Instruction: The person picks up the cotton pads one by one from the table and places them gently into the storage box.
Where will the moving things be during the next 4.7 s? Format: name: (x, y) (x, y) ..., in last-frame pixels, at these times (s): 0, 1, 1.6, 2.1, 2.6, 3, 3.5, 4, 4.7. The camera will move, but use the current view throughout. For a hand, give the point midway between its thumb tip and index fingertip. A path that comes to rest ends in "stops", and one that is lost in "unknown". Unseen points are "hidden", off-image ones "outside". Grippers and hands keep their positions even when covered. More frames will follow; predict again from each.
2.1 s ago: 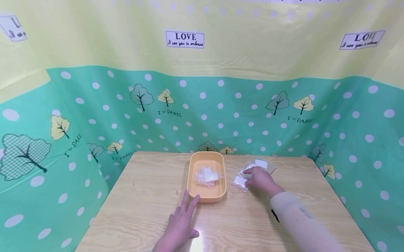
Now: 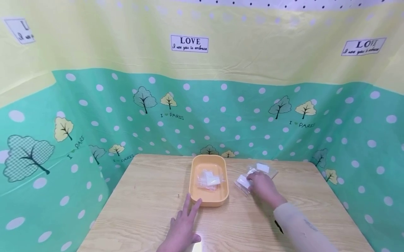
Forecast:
white cotton pad in clear bag: (243, 183) (210, 177) (207, 192) stops
right hand: (248, 185) (213, 181) (210, 188) (211, 189) (211, 189) (223, 186) (263, 182) (264, 181) (254, 181)

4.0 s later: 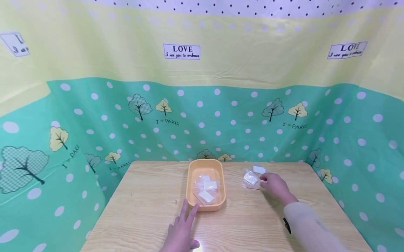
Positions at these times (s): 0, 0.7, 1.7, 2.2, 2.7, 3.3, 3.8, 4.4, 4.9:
white cotton pad in clear bag: (251, 178) (247, 179) (242, 172) (221, 170) (208, 172) stops
right hand: (260, 183) (251, 183) (245, 176) (223, 175) (208, 177) (209, 181) (213, 178) (258, 174) (262, 180)

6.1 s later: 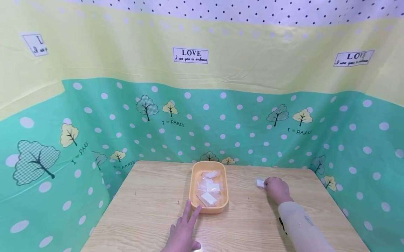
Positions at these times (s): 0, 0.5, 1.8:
white cotton pad in clear bag: (261, 183) (255, 177) hidden
right hand: (265, 187) (258, 182) unknown

